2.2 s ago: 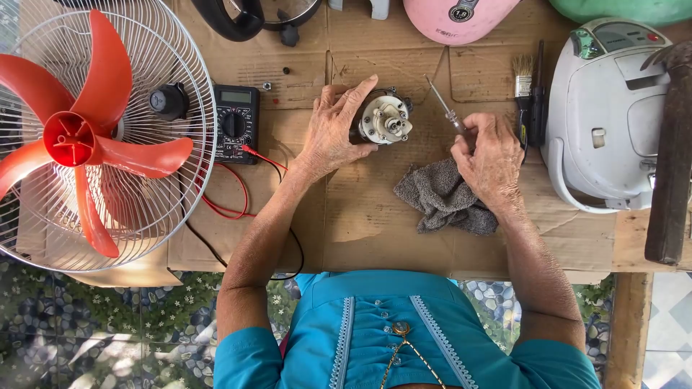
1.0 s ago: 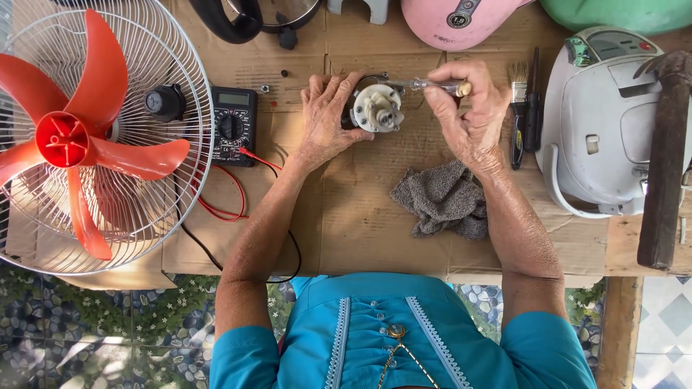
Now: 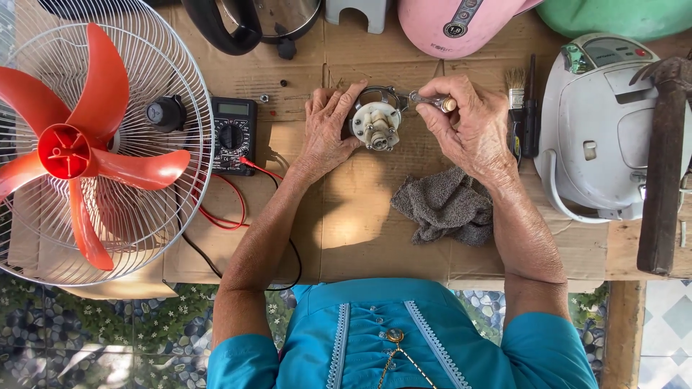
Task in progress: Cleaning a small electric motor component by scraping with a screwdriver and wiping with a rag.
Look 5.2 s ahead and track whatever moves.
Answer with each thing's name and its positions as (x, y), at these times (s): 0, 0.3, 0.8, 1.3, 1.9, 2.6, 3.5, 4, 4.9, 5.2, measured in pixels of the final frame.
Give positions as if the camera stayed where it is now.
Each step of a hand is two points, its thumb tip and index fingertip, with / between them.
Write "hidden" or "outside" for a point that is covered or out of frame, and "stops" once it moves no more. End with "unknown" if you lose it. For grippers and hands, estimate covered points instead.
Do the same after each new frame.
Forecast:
clear-handled screwdriver: (427, 100) (425, 107) (426, 106) (426, 106) (411, 123) (415, 113) (422, 116) (431, 96) stops
right hand: (420, 102)/(423, 89) (419, 107)/(419, 93) (421, 108)/(419, 99) (421, 109)/(420, 96) (405, 126)/(402, 108) (405, 116)/(401, 100) (409, 122)/(408, 103) (417, 112)/(421, 85) (424, 100)/(429, 81) (422, 105)/(420, 86)

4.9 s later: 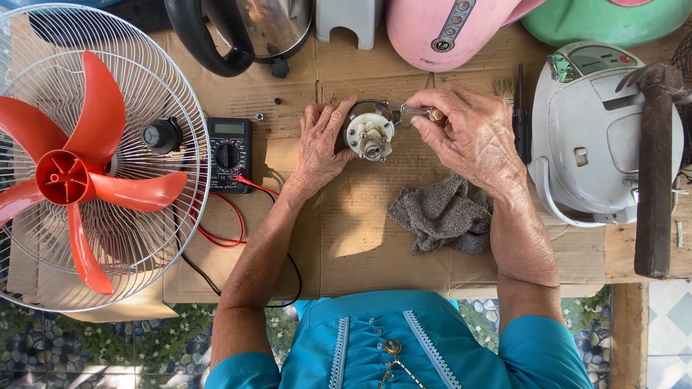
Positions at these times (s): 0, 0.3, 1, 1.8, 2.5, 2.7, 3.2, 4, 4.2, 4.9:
clear-handled screwdriver: (416, 111) (415, 111) (404, 120) (406, 126) (419, 112) (420, 113) (410, 113) (407, 104) (404, 105) (405, 113)
right hand: (412, 118)/(415, 100) (410, 123)/(407, 105) (393, 125)/(389, 110) (392, 135)/(389, 111) (421, 119)/(415, 107) (431, 116)/(424, 109) (423, 131)/(410, 120) (401, 111)/(415, 104) (402, 115)/(410, 102) (402, 125)/(408, 109)

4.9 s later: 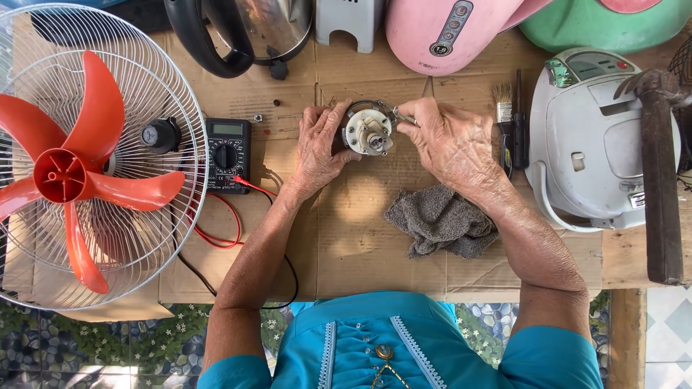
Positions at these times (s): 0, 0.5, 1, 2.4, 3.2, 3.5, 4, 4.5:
small motor housing with white gearbox: (368, 129) (373, 134) (367, 114) (365, 126) (358, 139) (382, 140) (341, 120) (312, 111)
clear-handled screwdriver: (401, 117) (440, 120) (469, 115) (457, 162) stops
gray rag: (440, 221) (440, 221) (440, 221) (395, 106) (346, 130) (367, 107) (392, 100) (340, 106)
left hand: (364, 160)/(349, 99) (369, 156)/(358, 98) (364, 124)/(346, 95) (354, 144)/(347, 103) (368, 139)/(356, 119) (356, 146)/(358, 126) (327, 143)/(331, 104) (329, 131)/(339, 109)
right hand: (399, 128)/(406, 113) (443, 120)/(449, 112) (476, 136)/(474, 119) (406, 60)/(411, 57) (357, 144)/(354, 117) (363, 105)/(362, 94) (405, 77)/(408, 65) (330, 139)/(348, 93)

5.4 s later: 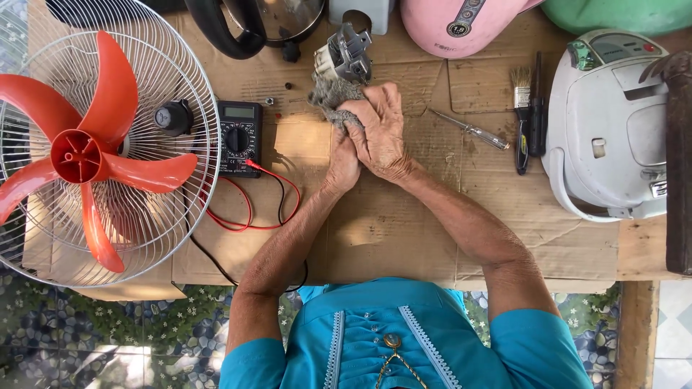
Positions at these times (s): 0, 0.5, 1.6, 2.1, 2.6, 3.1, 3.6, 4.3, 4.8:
small motor housing with white gearbox: (344, 58) (338, 59) (379, 153) (359, 129) (354, 129) (365, 143) (351, 146) (372, 146) (366, 141)
gray rag: (336, 99) (379, 58) (380, 127) (399, 104) (418, 110) (377, 117) (369, 155) (393, 167) (386, 124)
left hand: (357, 122)/(362, 105) (344, 115)/(344, 106) (368, 124)/(380, 115) (334, 102)/(366, 104) (321, 99)/(350, 109) (367, 121)/(362, 113) (346, 99)/(363, 107) (357, 104)/(366, 123) (359, 99)/(375, 110)
right hand: (343, 118)/(340, 108) (416, 38)/(412, 18) (388, 131)/(374, 101) (390, 123)/(409, 89) (421, 113)/(426, 90) (382, 145)/(377, 130) (373, 167)/(360, 146) (387, 164)/(382, 144) (387, 152)/(384, 138)

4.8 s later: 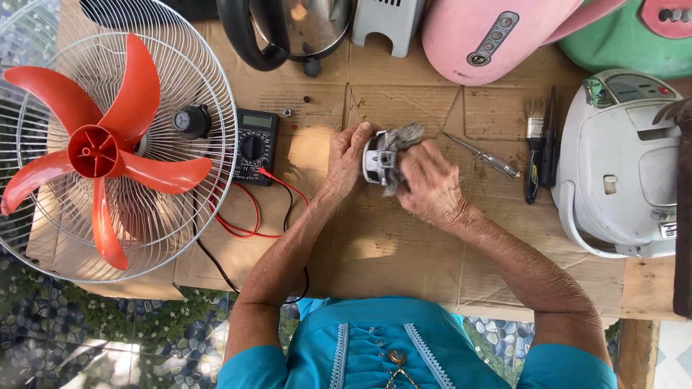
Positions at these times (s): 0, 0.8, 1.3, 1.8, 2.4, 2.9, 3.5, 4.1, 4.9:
small motor housing with white gearbox: (379, 160) (399, 166) (402, 149) (393, 165) (417, 164) (417, 161) (401, 151) (383, 154) (385, 147)
gray rag: (401, 146) (419, 188) (419, 174) (411, 166) (440, 203) (435, 214) (442, 156) (419, 153) (425, 129)
left hand: (376, 120)/(391, 131) (380, 131)/(379, 156) (393, 117)/(398, 133) (375, 134)/(383, 142) (394, 128)/(397, 147) (401, 121)/(400, 141) (379, 123)/(392, 133) (377, 121)/(383, 132) (376, 112)/(382, 117)
right hand: (400, 173)/(398, 159) (413, 172)/(413, 149) (432, 178)/(413, 170) (428, 165)/(410, 165) (429, 175)/(424, 161) (423, 178)/(424, 176) (440, 159)/(452, 135) (421, 166)/(423, 157) (431, 127)/(429, 104)

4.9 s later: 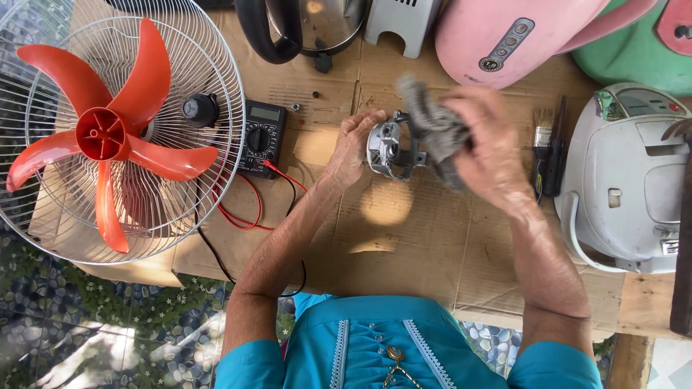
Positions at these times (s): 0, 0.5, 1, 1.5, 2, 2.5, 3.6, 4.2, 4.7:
small motor housing with white gearbox: (394, 146) (383, 155) (394, 158) (396, 157) (394, 159) (404, 163) (386, 152) (386, 159) (393, 163)
gray rag: (435, 130) (441, 104) (408, 137) (414, 144) (437, 129) (420, 125) (415, 177) (403, 156) (413, 147)
left hand: (386, 110)/(392, 115) (381, 126)/(394, 112) (384, 133)/(398, 127) (381, 131)/(394, 131) (375, 130)/(388, 133) (384, 138)/(399, 137) (362, 127)/(380, 122) (372, 129)/(388, 120) (378, 131)/(385, 136)
right hand: (441, 127)/(441, 105) (448, 85)/(444, 89) (417, 149)/(414, 130) (412, 146)/(396, 114) (437, 137)/(445, 91) (415, 141)/(425, 106) (402, 153)/(403, 139) (405, 149)/(406, 135) (410, 153)/(409, 116)

